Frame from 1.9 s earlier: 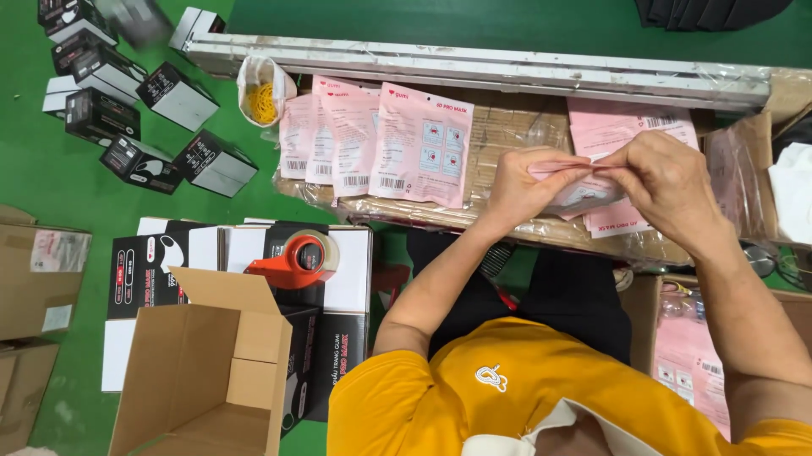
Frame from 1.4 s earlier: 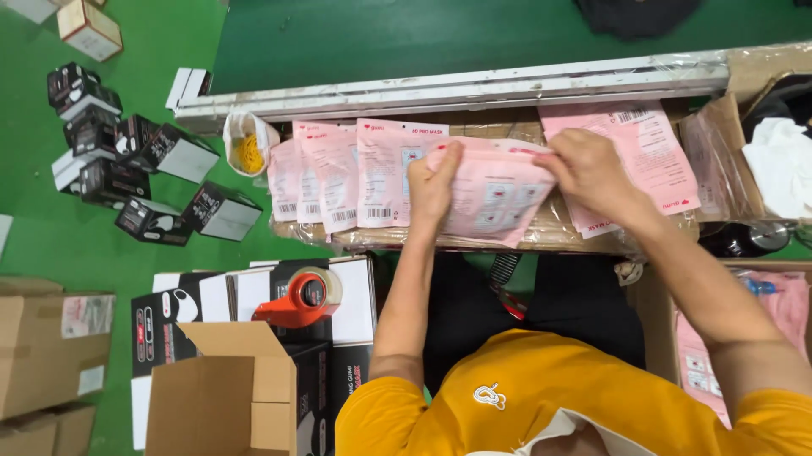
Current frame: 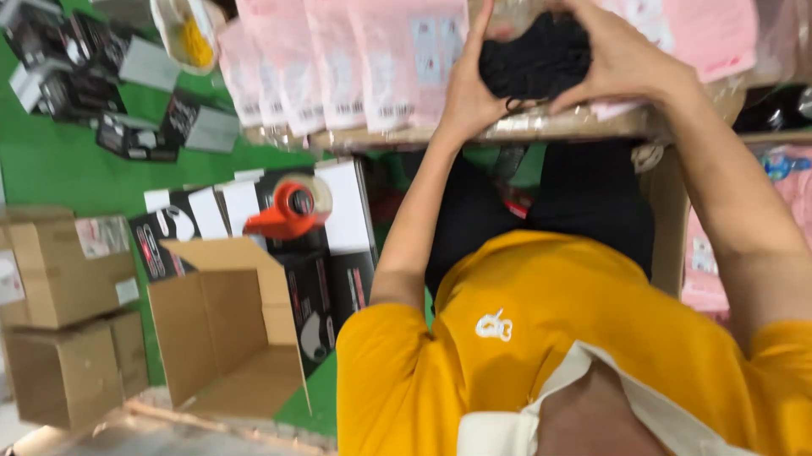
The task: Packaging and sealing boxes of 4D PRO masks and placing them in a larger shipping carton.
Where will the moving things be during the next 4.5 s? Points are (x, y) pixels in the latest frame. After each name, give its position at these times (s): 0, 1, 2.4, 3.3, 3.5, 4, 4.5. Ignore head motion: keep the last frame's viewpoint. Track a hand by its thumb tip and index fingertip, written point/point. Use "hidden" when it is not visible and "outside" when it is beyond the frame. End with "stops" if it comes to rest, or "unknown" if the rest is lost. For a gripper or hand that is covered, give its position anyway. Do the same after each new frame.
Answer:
pink mask pouch: (691, 32) (691, 32) (691, 32) outside outside (736, 113) (688, 89)
stack of black masks: (535, 61) (595, 82) (537, 136) outside outside outside hidden
left hand: (539, 89)/outside (496, 137)/(451, 38) (536, 140)/(555, 68) (748, 6)/outside (758, 33)/outside (751, 136)/outside (716, 68)/(719, 52)
right hand: (553, 102)/(545, 2) (622, 65)/(619, 33) (527, 108)/(554, 17) (784, 69)/outside outside (768, 139)/(768, 93) (729, 90)/(755, 57)

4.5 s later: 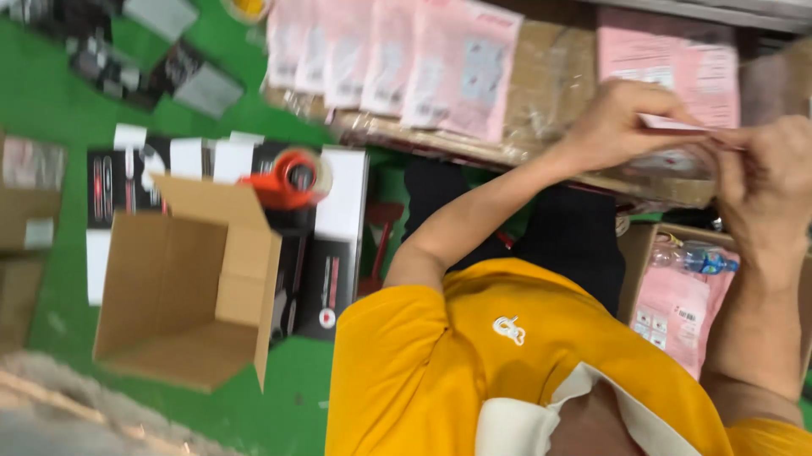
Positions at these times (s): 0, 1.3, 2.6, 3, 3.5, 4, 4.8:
pink mask pouch: (672, 146) (561, 119) (462, 50) stops
stack of black masks: outside outside outside (606, 103) (559, 141) (552, 120) (558, 100)
left hand: (692, 139)/(695, 127) (556, 51)/(551, 75) (596, 56)/outside (576, 136)/(575, 41) (547, 155)/(543, 66) (540, 130)/(513, 57) (565, 136)/(556, 90)
right hand: (696, 159)/(721, 137) (598, 99)/(640, 45) outside (627, 140)/(655, 19) (554, 140)/(562, 103) (574, 129)/(575, 100) (597, 101)/(621, 61)

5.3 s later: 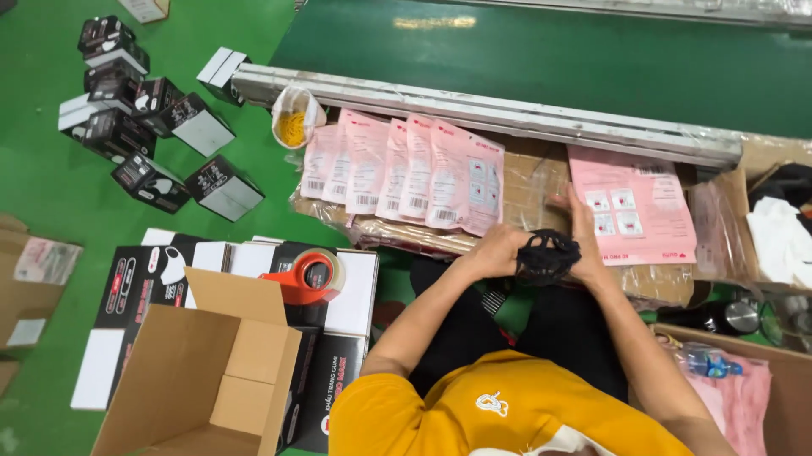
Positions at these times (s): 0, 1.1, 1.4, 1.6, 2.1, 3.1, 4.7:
pink mask pouch: (632, 208) (628, 202) (627, 210) (615, 220) (579, 243) (593, 233) (477, 191)
stack of black masks: (547, 256) (684, 251) (672, 224) (655, 231) hidden hidden hidden
stack of black masks: hidden outside outside outside hidden hidden (740, 79)
left hand: (537, 265)/(542, 248) (641, 234)/(638, 229) (645, 217)/(654, 162) (644, 224)/(650, 174) (587, 245)/(599, 203) (602, 222)/(602, 212) (619, 201)/(582, 89)
right hand: (539, 237)/(569, 186) (659, 250)/(672, 239) (667, 228)/(711, 208) (672, 241)/(682, 219) (638, 243)/(626, 216) (617, 216)/(628, 220) (718, 112)/(692, 88)

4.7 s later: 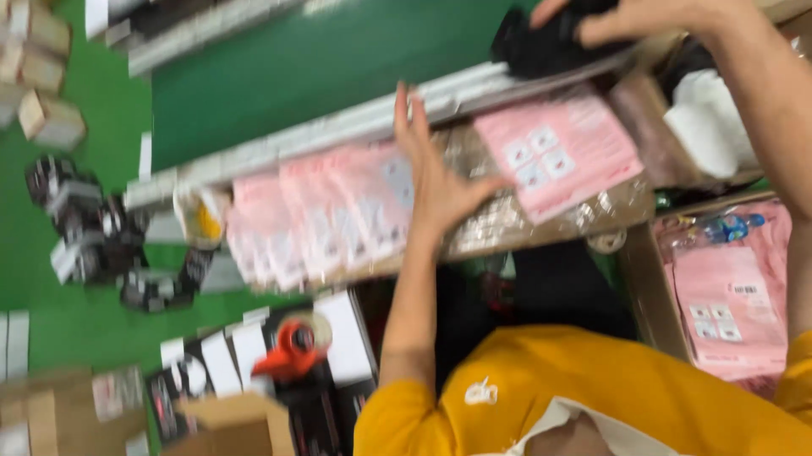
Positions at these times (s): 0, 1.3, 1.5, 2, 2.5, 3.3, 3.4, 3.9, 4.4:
pink mask pouch: (558, 152) (558, 152) (558, 152) (558, 152) (558, 152) (558, 152) (558, 152) (558, 152) (575, 167)
stack of black masks: (558, 38) (650, 302) (522, 207) (538, 248) (551, 225) (458, 239) (460, 239) (486, 255) (741, 215)
left hand: (518, 184)/(420, 94) (458, 270)/(436, 209) (449, 239)/(445, 193) (420, 230)/(484, 208) (397, 237)/(432, 213) (475, 242)/(457, 219) (475, 249)/(456, 220) (479, 264)/(481, 235) (610, 187)/(617, 179)
right hand: (579, 45)/(545, 22) (619, 207)/(608, 194) (551, 180)/(552, 168) (512, 201)/(499, 179) (533, 180)/(521, 164) (515, 197)/(526, 170) (523, 202)/(529, 162) (485, 224)/(492, 176) (735, 221)/(761, 195)

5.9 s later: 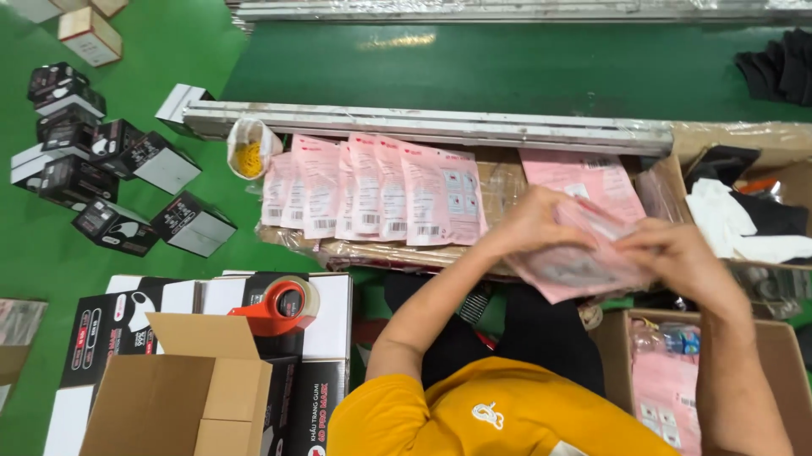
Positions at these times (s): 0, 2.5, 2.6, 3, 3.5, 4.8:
pink mask pouch: (441, 194) (441, 194) (441, 194) (441, 194) (441, 194) (208, 437)
pink mask pouch: (577, 253) hidden (160, 439) (249, 414) (187, 418) hidden
right hand: (630, 245)/(621, 234) (420, 271)/(418, 233) (416, 284)/(412, 242) (433, 265)/(432, 234) (391, 246)/(393, 193) (406, 287)/(404, 258)

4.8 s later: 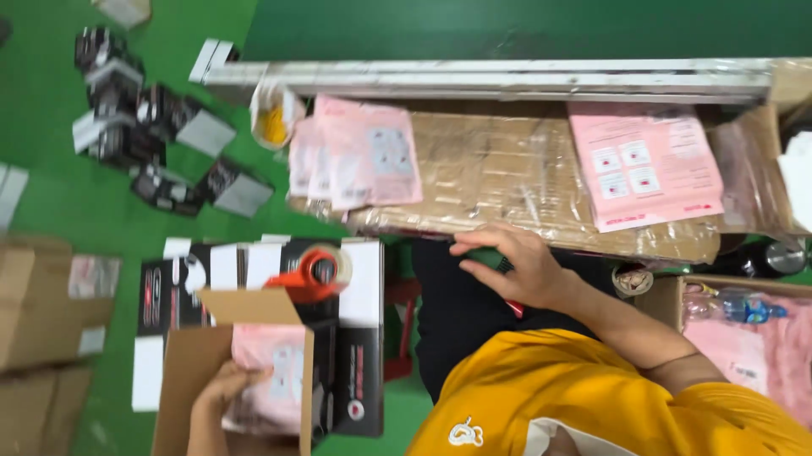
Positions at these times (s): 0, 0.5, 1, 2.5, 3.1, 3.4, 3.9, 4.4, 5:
pink mask pouch: (644, 165) (644, 165) (644, 165) (644, 165) (644, 165) (644, 165) (644, 165) (686, 169) (693, 178)
stack of black masks: hidden hidden (753, 29) (753, 307) (560, 193) (569, 208) (694, 217) outside (783, 191)

